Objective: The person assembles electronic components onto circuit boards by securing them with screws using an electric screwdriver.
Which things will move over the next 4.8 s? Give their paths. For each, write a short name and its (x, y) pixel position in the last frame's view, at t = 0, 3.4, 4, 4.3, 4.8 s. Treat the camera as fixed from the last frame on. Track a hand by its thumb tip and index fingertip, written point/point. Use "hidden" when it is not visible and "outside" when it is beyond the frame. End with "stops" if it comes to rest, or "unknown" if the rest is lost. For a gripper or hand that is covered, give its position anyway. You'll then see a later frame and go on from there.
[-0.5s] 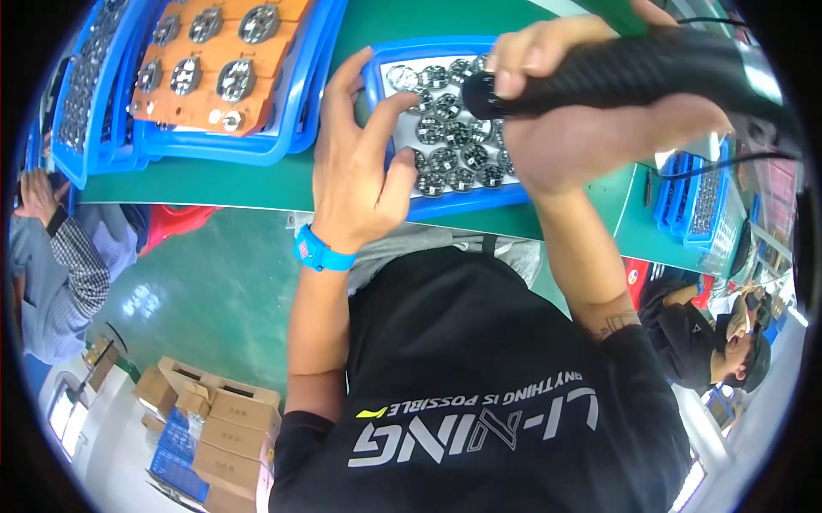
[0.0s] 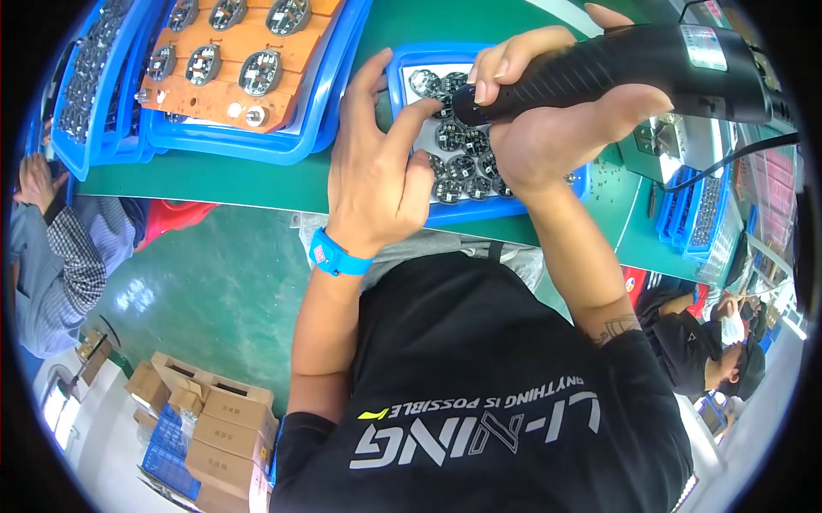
black electric screwdriver: (623, 71) (773, 172) (774, 179) (781, 183) (780, 176)
left hand: (414, 156)/(431, 106) (514, 25)/(514, 23) outside outside outside

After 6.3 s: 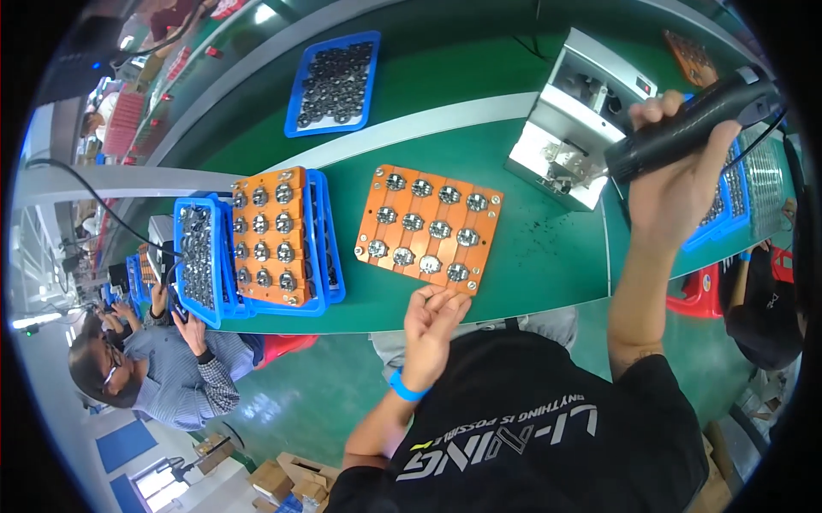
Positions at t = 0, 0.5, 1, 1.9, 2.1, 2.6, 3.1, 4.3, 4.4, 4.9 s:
black electric screwdriver: (694, 122) (697, 172) (673, 166) (573, 243) (569, 244) (536, 228) (647, 210) (559, 235) (552, 235) (580, 226)
left hand: (443, 299)/(439, 285) (439, 296)/(460, 203) (443, 279)/(440, 178) (475, 271)/(481, 251) (475, 270)/(482, 251) (474, 268)/(482, 248) (466, 266)/(480, 249) (467, 270)/(476, 258) (466, 269)/(475, 258) (458, 280)/(451, 254)
right hand: (732, 132)/(691, 72) (757, 241)/(706, 102) (700, 240)/(660, 104) (577, 289)/(571, 179) (570, 285)/(568, 180) (496, 265)/(518, 182) (655, 261)/(657, 137) (563, 275)/(550, 178) (554, 275)/(544, 180) (564, 254)/(558, 189)

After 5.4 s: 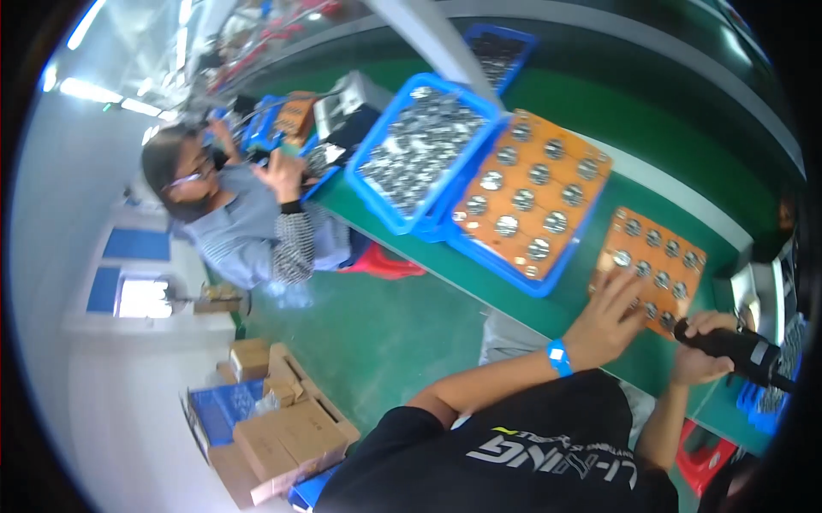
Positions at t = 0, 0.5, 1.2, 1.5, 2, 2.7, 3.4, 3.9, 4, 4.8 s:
black electric screwdriver: (732, 349) hidden (730, 345) (716, 332) (723, 306) (792, 325) (715, 325) (712, 313) (710, 314) hidden
left hand: (635, 325)/(637, 311) (624, 314)/(633, 304) (628, 315)/(636, 302) (629, 316)/(635, 302) (630, 318)/(636, 304) (624, 316)/(630, 304) (627, 317)/(631, 305) (614, 310)/(621, 297) stops

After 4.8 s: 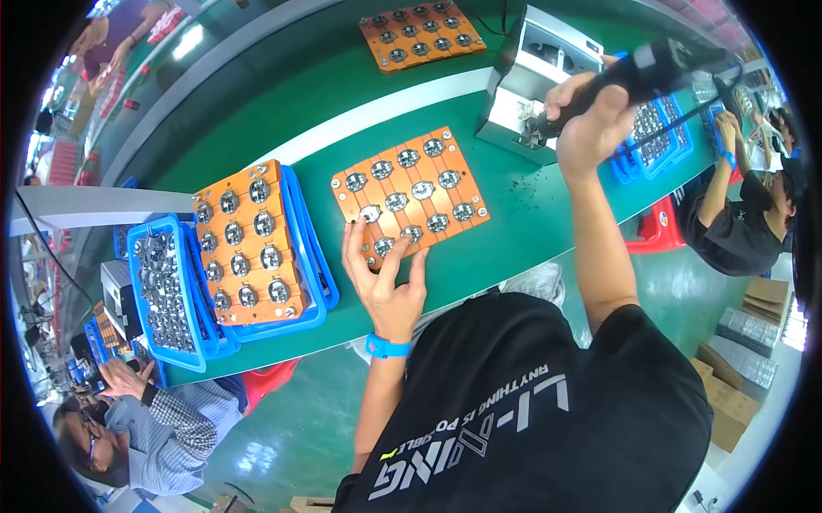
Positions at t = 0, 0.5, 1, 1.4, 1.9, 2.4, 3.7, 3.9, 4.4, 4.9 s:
black electric screwdriver: (620, 85) (622, 77) (583, 101) (484, 184) (465, 200) (445, 165) (500, 173) (470, 180) (451, 191) (467, 168)
right hand: (613, 92)/(593, 55) (634, 85)/(609, 47) (606, 109)/(557, 65) (482, 226)/(455, 139) (456, 244)/(443, 156) (406, 207)/(411, 151) (521, 203)/(468, 126) (481, 218)/(441, 141) (443, 239)/(420, 163) (470, 212)/(443, 136)

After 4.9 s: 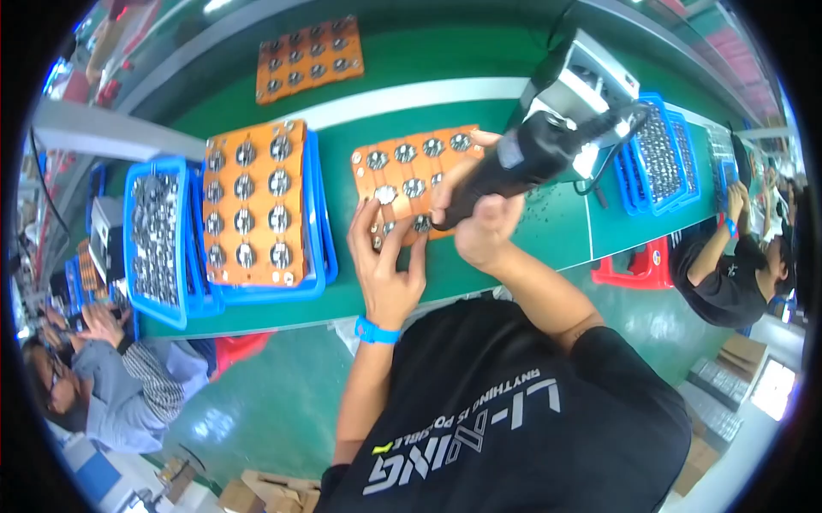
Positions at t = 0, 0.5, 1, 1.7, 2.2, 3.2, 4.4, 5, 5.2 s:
black electric screwdriver: (505, 168) (658, 125) (622, 122) (478, 190) (473, 212) (674, 177) (642, 120) (478, 196) (465, 192)
left hand: (418, 239)/(412, 219) (410, 233)/(395, 210) (403, 247)/(383, 220) (398, 236)/(398, 229) (401, 237)/(399, 227) (394, 237)/(392, 231) (404, 249)/(390, 232) (409, 244)/(391, 227) (411, 245)/(393, 227)
right hand: (503, 210)/(484, 133) (673, 140)/(654, 90) (645, 130)/(617, 94) (490, 229)/(454, 132) (471, 259)/(452, 155) (691, 238)/(668, 97) (659, 127)/(635, 89) (498, 228)/(463, 124) (482, 227)/(451, 127)

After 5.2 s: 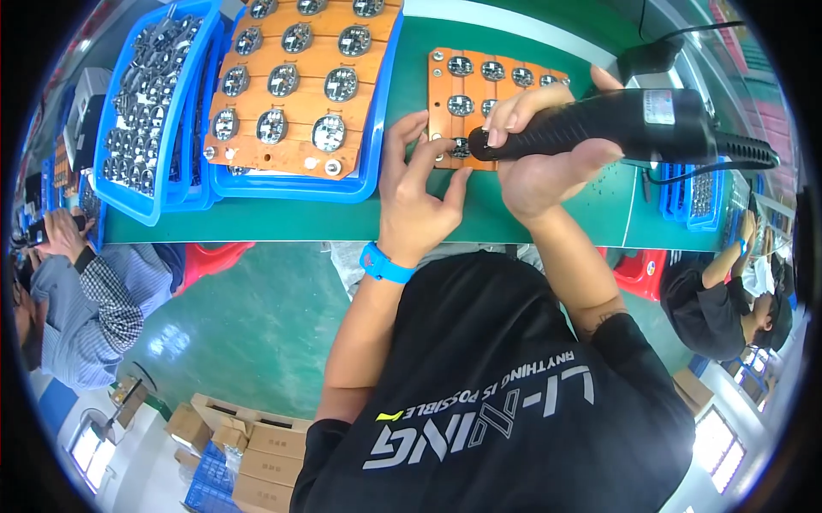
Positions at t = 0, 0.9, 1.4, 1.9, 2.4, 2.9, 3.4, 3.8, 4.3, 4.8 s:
black electric screwdriver: (601, 127) (564, 81) (744, 163) (727, 142) (681, 159) (669, 156) (666, 126) (740, 166) (712, 153) (668, 158)
orange fixture board with twelve round components: (501, 112) (501, 112) (499, 109) (501, 141) stops
left hand: (466, 171)/(455, 144) (466, 169)/(442, 102) (500, 162)/(542, 68) (503, 202)/(544, 120) (510, 202)/(541, 157) (519, 206)/(542, 159) (521, 210)/(547, 158) (531, 209)/(535, 156) (540, 207)/(527, 161) (541, 206)/(517, 170)
right hand: (632, 168)/(589, 59) (542, 129)/(530, 42) (760, 197)/(742, 122) (744, 169)/(714, 105) (695, 193)/(661, 107) (669, 181)/(647, 107) (670, 146)/(647, 87) (757, 204)/(740, 128) (736, 180)/(705, 115) (688, 194)/(650, 111)

